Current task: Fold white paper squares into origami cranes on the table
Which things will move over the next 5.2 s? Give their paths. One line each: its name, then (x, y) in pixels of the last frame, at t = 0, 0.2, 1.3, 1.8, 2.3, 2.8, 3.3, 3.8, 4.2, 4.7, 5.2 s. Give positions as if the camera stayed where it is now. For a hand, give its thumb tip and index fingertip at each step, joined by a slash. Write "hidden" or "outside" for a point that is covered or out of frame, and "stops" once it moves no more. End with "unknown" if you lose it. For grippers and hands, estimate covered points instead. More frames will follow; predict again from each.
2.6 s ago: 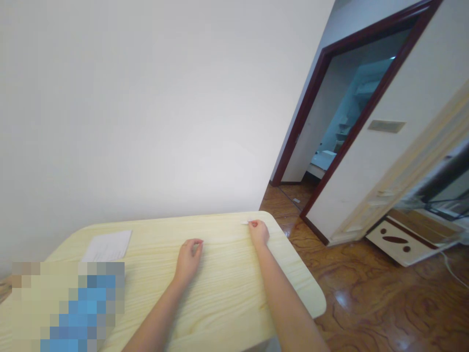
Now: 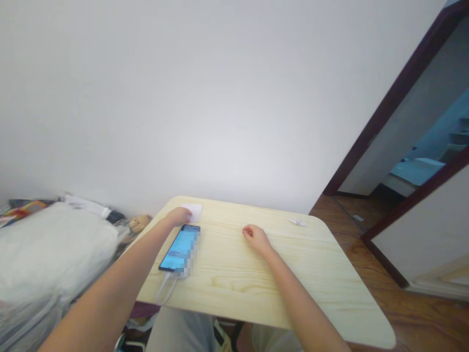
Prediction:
white paper square: (191, 212) (192, 212) (254, 238) (254, 237) (253, 235) (252, 236) (252, 231) (254, 230) (254, 229) stops
left hand: (189, 220)/(192, 218) (190, 218)/(190, 220) (247, 247)/(249, 249) (247, 240)/(247, 235) (250, 239)/(246, 232) (250, 242)/(247, 238) (245, 233)/(239, 221) (243, 227)/(242, 227) (246, 228)/(244, 227) (242, 225)/(241, 226) (241, 224)/(240, 225)
right hand: (245, 232)/(242, 232) (244, 233)/(242, 232) (263, 250)/(258, 243) (262, 241)/(261, 243) (259, 236)/(261, 232) (253, 242)/(256, 234) (255, 234)/(255, 233) (254, 229)/(254, 234) (257, 226)/(255, 230) stops

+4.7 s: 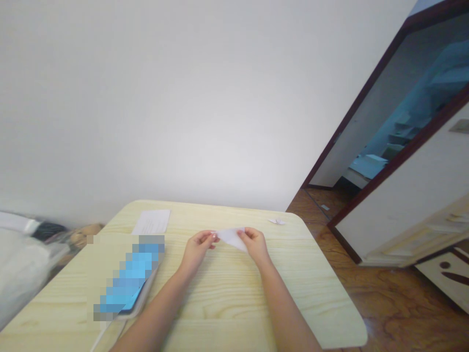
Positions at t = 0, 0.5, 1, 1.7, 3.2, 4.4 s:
white paper square: (232, 238) (233, 238) (232, 237) (230, 241) (222, 235) (218, 241)

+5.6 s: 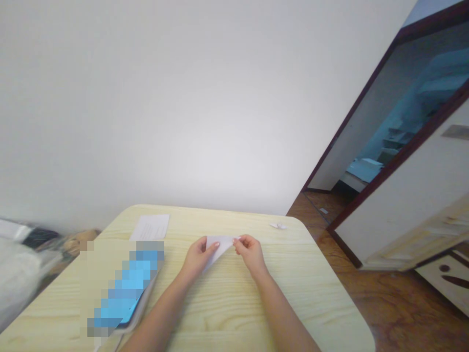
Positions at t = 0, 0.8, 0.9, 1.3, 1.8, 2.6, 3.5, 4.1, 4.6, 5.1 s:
white paper square: (219, 245) (220, 247) (221, 247) (221, 246) (224, 234) (228, 229) (224, 235) (228, 240) (226, 237) (220, 237)
left hand: (220, 244)/(219, 243) (221, 245)/(221, 243) (222, 245)/(221, 243) (221, 243)/(221, 244) (227, 246)/(224, 243) (213, 236)/(214, 237) (209, 234)/(206, 237) (222, 245)/(217, 250) (215, 236)/(214, 240) (206, 232)/(203, 238)
right hand: (233, 239)/(237, 244) (229, 243)/(235, 251) (229, 244)/(234, 250) (229, 244)/(234, 251) (237, 234)/(236, 240) (236, 235)/(234, 238) (231, 243)/(234, 232) (223, 249)/(226, 239) (226, 247)/(229, 239) (239, 239)/(237, 235)

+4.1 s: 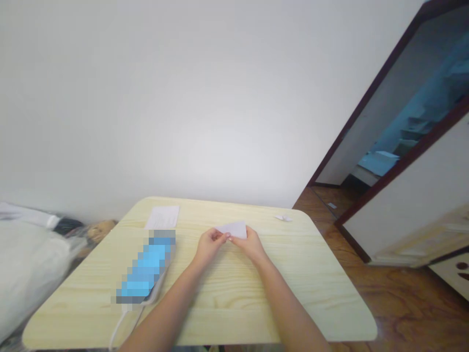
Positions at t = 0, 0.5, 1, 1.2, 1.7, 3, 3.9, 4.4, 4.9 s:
white paper square: (234, 230) (233, 226) (227, 226) (231, 228) (226, 230) (234, 233) (226, 228) (231, 232) (230, 238)
left hand: (229, 234)/(225, 238) (222, 225)/(221, 230) (213, 221)/(211, 227) (222, 226)/(220, 228) (221, 227)/(218, 227) (231, 238)/(231, 238) (224, 231)/(225, 233) (230, 234)/(231, 231) (230, 235)/(231, 236)
right hand: (230, 238)/(232, 229) (232, 236)/(235, 229) (245, 229)/(243, 225) (232, 240)/(231, 236) (240, 238)/(236, 224) (234, 237)/(235, 235) (228, 245)/(224, 243) (232, 235)/(231, 235) (232, 238)/(234, 229)

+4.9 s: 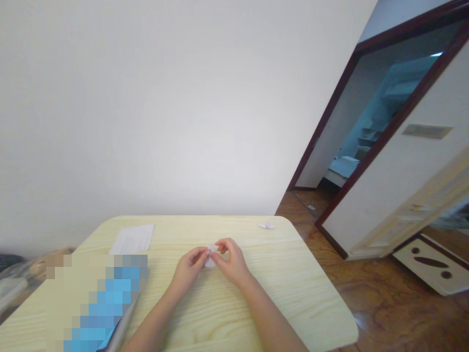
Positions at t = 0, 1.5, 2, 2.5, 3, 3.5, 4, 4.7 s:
white paper square: (211, 256) (210, 249) (207, 244) (209, 243) (208, 247) stops
left hand: (211, 253)/(213, 253) (206, 251)/(205, 253) (203, 248)/(200, 248) (206, 249)/(203, 250) (203, 246)/(204, 246) (203, 246)/(204, 245) (203, 246)/(204, 247) (212, 251)/(206, 260)
right hand: (213, 255)/(215, 245) (210, 261)/(215, 242) (212, 257)/(215, 248) (215, 249)/(217, 254) (214, 250)/(219, 238) (216, 246)/(214, 248) (219, 243)/(216, 251) (214, 247)/(216, 255)

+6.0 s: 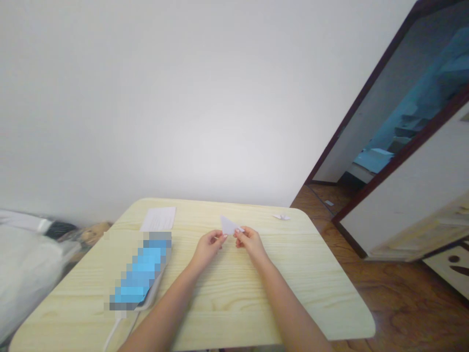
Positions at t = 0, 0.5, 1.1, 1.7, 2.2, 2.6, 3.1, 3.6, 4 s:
white paper square: (229, 226) (226, 228) (233, 239) (231, 238) (234, 242) (229, 232) (229, 229) (227, 225) (223, 222)
left hand: (228, 236)/(228, 237) (223, 232)/(220, 237) (229, 235)/(228, 235) (228, 234)/(227, 233) (229, 236)/(229, 238) (223, 231)/(223, 232) (224, 232)/(221, 236) (223, 230)/(222, 231) (220, 230)/(221, 229)
right hand: (236, 230)/(235, 235) (228, 237)/(230, 244) (234, 229)/(233, 230) (235, 230)/(232, 231) (240, 227)/(234, 232) (223, 242)/(221, 242) (228, 240)/(229, 246) (235, 234)/(235, 236) (236, 233)/(237, 225)

